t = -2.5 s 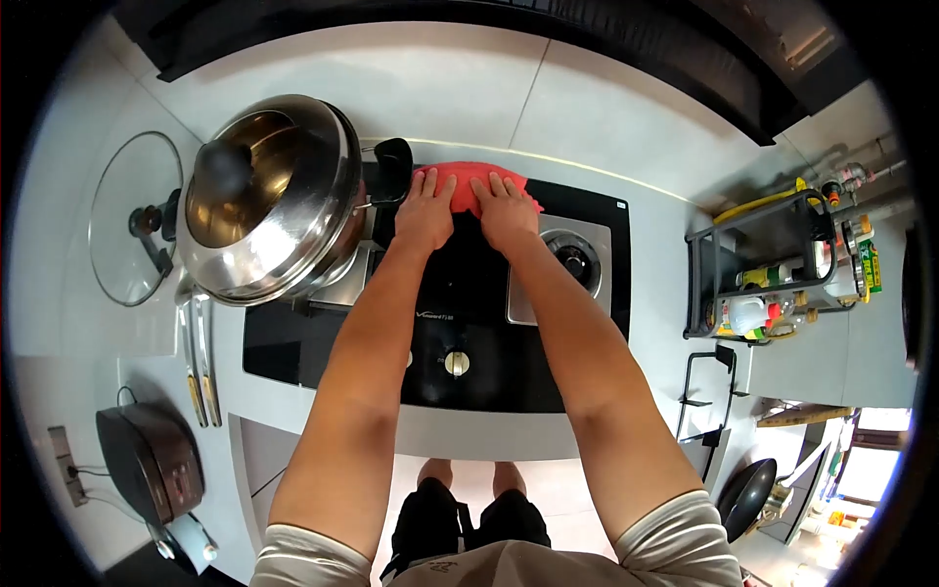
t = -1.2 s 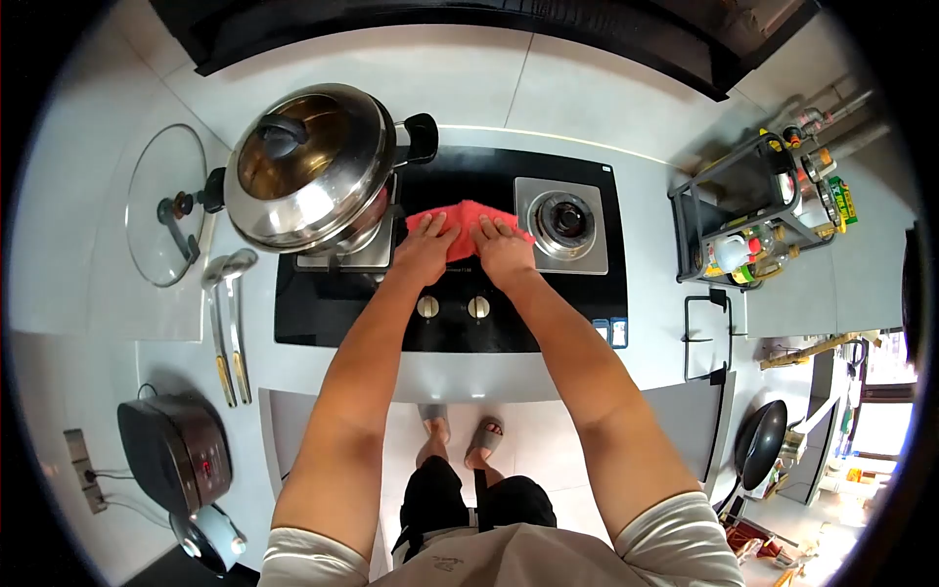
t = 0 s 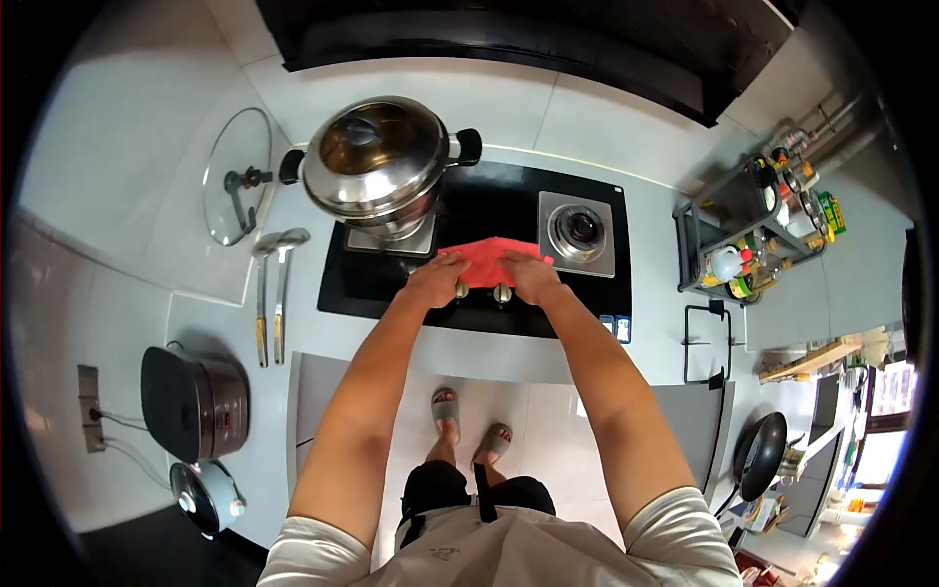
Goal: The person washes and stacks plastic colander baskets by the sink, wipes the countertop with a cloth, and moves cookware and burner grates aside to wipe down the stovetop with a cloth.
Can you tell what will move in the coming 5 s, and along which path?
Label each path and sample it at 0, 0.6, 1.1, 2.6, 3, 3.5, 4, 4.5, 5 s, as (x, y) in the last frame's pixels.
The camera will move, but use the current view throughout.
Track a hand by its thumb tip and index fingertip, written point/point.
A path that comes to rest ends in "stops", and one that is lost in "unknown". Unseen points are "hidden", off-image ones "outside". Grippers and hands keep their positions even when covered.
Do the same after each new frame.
steel steamer pot with lid: (377, 164) (377, 164) (381, 161) (750, 357) (750, 337) stops
left hand: (453, 282)/(466, 260) (315, 220)/(313, 206) (285, 176)/(288, 168) (718, 302)/(714, 286) (722, 292)/(717, 277) (721, 292)/(711, 276) (660, 293)/(648, 271) (438, 276)/(434, 259) (423, 264)/(426, 241)
right hand: (517, 280)/(500, 261) (475, 173)/(488, 168) (473, 147)/(471, 150) (783, 412)/(779, 407) (785, 382)/(781, 376) (789, 375)/(791, 374) (778, 335)/(785, 323) (499, 294)/(485, 289) (467, 261)/(457, 249)

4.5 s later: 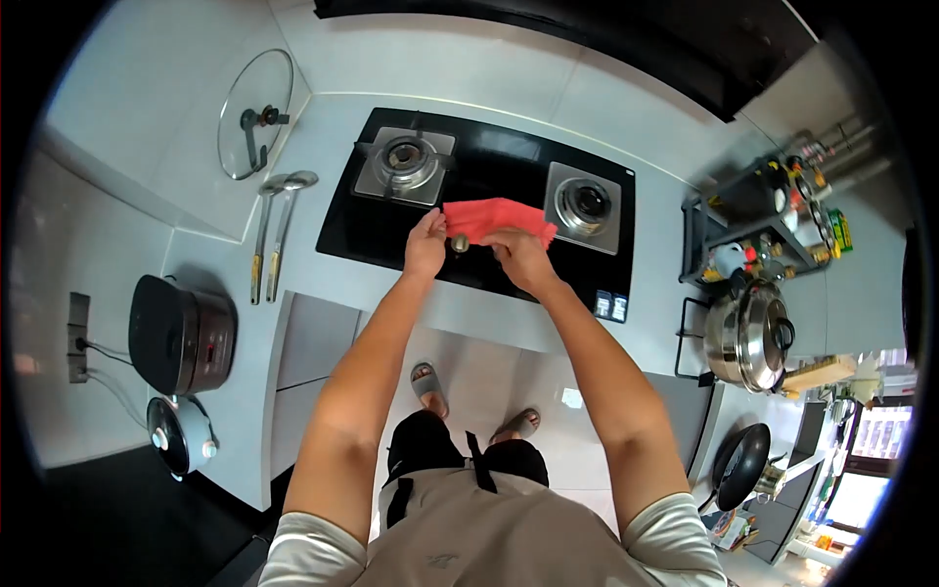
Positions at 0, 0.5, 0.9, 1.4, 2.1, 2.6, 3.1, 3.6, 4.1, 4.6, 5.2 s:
red cloth: (496, 220) (501, 224) (500, 200) (494, 175) (501, 180) (501, 180) (501, 180) (501, 180) (501, 180) (494, 175) (507, 155)
black square burner grate: (402, 160) (402, 160) (402, 160) (402, 160) (423, 149) (620, 250) (647, 302) stops
left hand: (440, 226)/(438, 210) (427, 215)/(433, 192) (438, 195)/(442, 173) (435, 198)/(438, 180) (395, 175)/(393, 174) (591, 250)/(588, 244) (631, 296)/(630, 289) (627, 296)/(628, 283) (502, 224)/(505, 214) (438, 195)/(444, 175) (445, 176)/(448, 157)
right hand: (499, 247)/(486, 241) (471, 217)/(462, 204) (477, 182)/(475, 167) (468, 167)/(463, 153) (464, 157)/(467, 154) (642, 293)/(647, 291) (661, 341)/(663, 341) (659, 339)/(674, 333) (547, 233)/(542, 222) (474, 176)/(462, 159) (478, 136)/(489, 120)

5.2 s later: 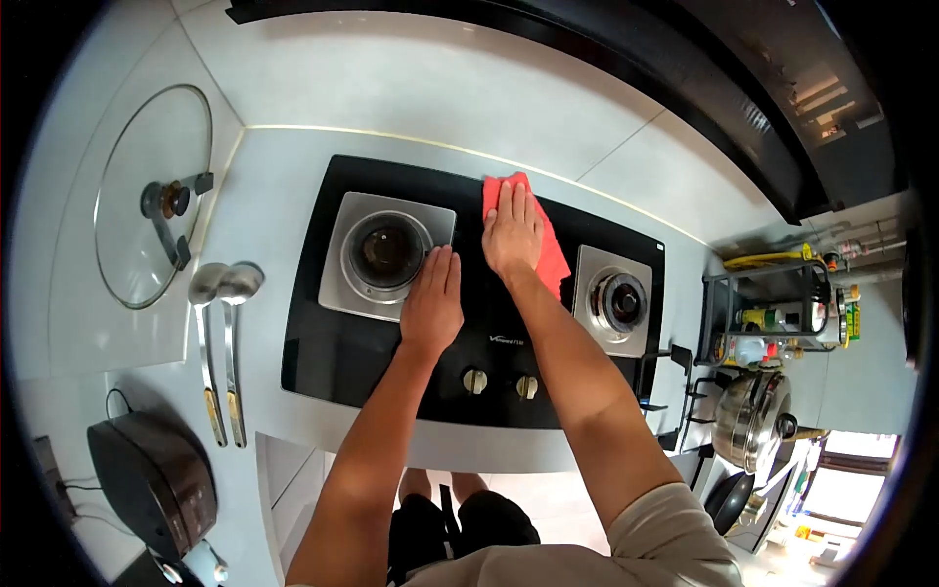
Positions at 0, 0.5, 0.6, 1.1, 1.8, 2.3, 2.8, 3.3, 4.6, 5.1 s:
red cloth: (524, 232) (520, 260) (535, 247) (535, 268) (537, 258) (516, 263) (499, 302) (453, 335) (487, 420) (476, 472)
left hand: (451, 284)/(453, 255) (450, 288)/(455, 259) (450, 285)/(454, 258) (450, 288)/(457, 262) (451, 287)/(456, 261) (445, 291)/(454, 263) (460, 327)/(500, 310) (421, 371)/(454, 356) (451, 459)/(480, 440) (442, 499)/(459, 487)
right hand: (490, 212)/(505, 184) (498, 269)/(497, 234) (505, 242)/(518, 210) (510, 256)/(527, 226) (514, 232)/(531, 208) (484, 272)/(481, 241) (526, 334)/(510, 321) (484, 355)/(459, 348) (527, 450)/(506, 437) (514, 501)/(494, 489)

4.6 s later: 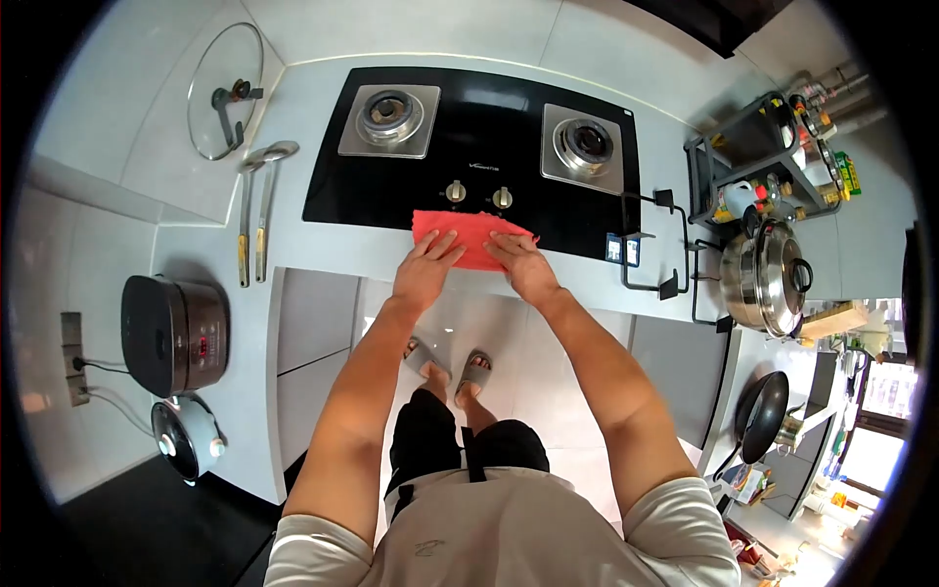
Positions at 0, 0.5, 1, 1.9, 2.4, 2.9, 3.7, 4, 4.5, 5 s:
red cloth: (472, 239) (466, 301) (460, 332) (512, 262) (542, 228) (532, 200) (536, 214) (525, 248) (505, 251) (488, 236)
left hand: (437, 266)/(461, 245) (430, 315)/(447, 306) (410, 314)/(431, 297) (476, 259)/(473, 254) (499, 251)/(498, 239) (471, 225)/(475, 207) (472, 231)/(477, 211) (460, 232)/(473, 216) (428, 215)/(437, 194) (427, 208)/(432, 187)
right hand: (510, 265)/(486, 245) (503, 326)/(480, 306) (498, 336)/(502, 291) (553, 248)/(555, 236) (556, 207)/(568, 187) (524, 193)/(516, 165) (524, 208)/(516, 182) (507, 249)/(501, 225) (484, 244)/(493, 218) (466, 211)/(484, 178)

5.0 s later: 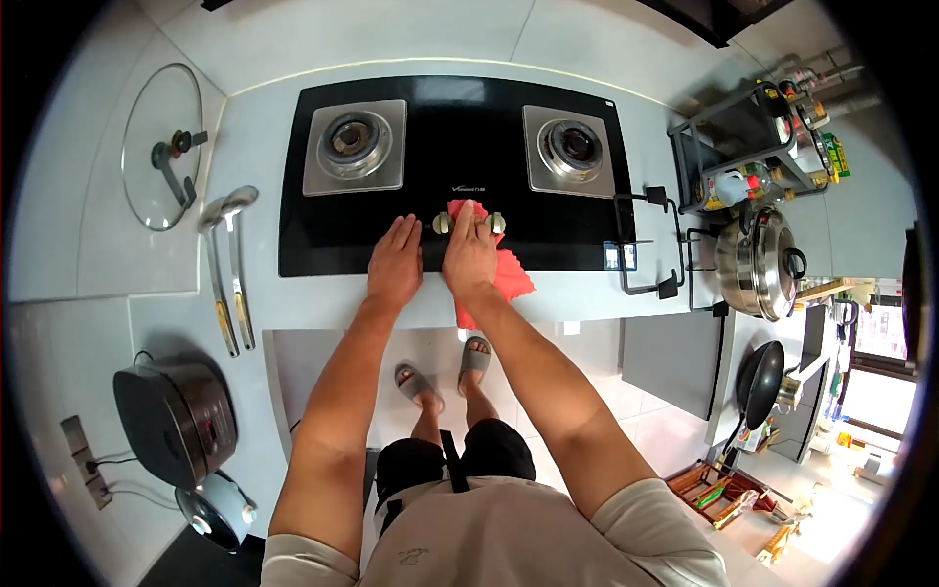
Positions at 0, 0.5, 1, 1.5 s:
red cloth: (484, 267) (481, 277) (440, 276) (350, 247)
left hand: (415, 248)/(417, 223) (400, 258)/(414, 231) (348, 277)/(352, 248) (292, 282)/(276, 260)
right hand: (457, 243)/(472, 204) (456, 267)/(459, 236) (406, 275)/(405, 246) (314, 246)/(308, 216)

